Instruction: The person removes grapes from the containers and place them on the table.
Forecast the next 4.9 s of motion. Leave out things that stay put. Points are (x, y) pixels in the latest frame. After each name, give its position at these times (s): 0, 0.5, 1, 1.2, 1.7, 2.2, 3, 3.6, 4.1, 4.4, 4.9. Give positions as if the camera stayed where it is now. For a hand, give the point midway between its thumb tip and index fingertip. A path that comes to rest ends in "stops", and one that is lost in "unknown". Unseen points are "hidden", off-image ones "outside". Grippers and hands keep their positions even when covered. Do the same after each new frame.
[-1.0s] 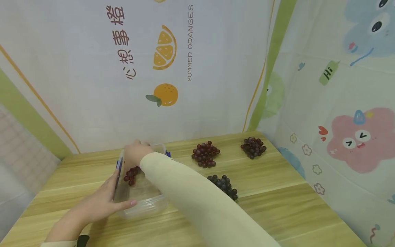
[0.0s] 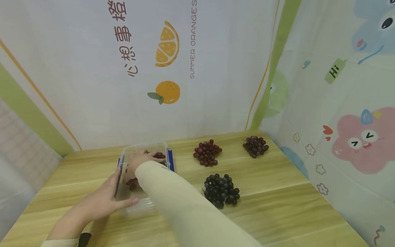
bunch of red grapes: (141, 173) (143, 173) (144, 174) (148, 175) (140, 172) (139, 172) (134, 166) (133, 159) (135, 155) (136, 151) (141, 147)
right hand: (123, 168) (126, 171) (128, 174) (127, 178) (130, 168) (133, 167) (129, 169) (128, 160) (132, 156) (131, 150) (135, 149)

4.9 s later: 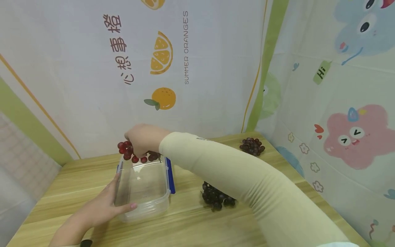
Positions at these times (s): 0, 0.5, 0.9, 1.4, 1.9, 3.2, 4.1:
bunch of red grapes: (139, 152) (161, 146) (183, 139) (205, 137) (230, 147) (264, 178) (259, 178)
left hand: (123, 188) (124, 185) (124, 186) (123, 187) (123, 187) (122, 186) (123, 175)
right hand: (133, 154) (156, 145) (176, 137) (198, 133) (221, 141) (258, 172) (246, 171)

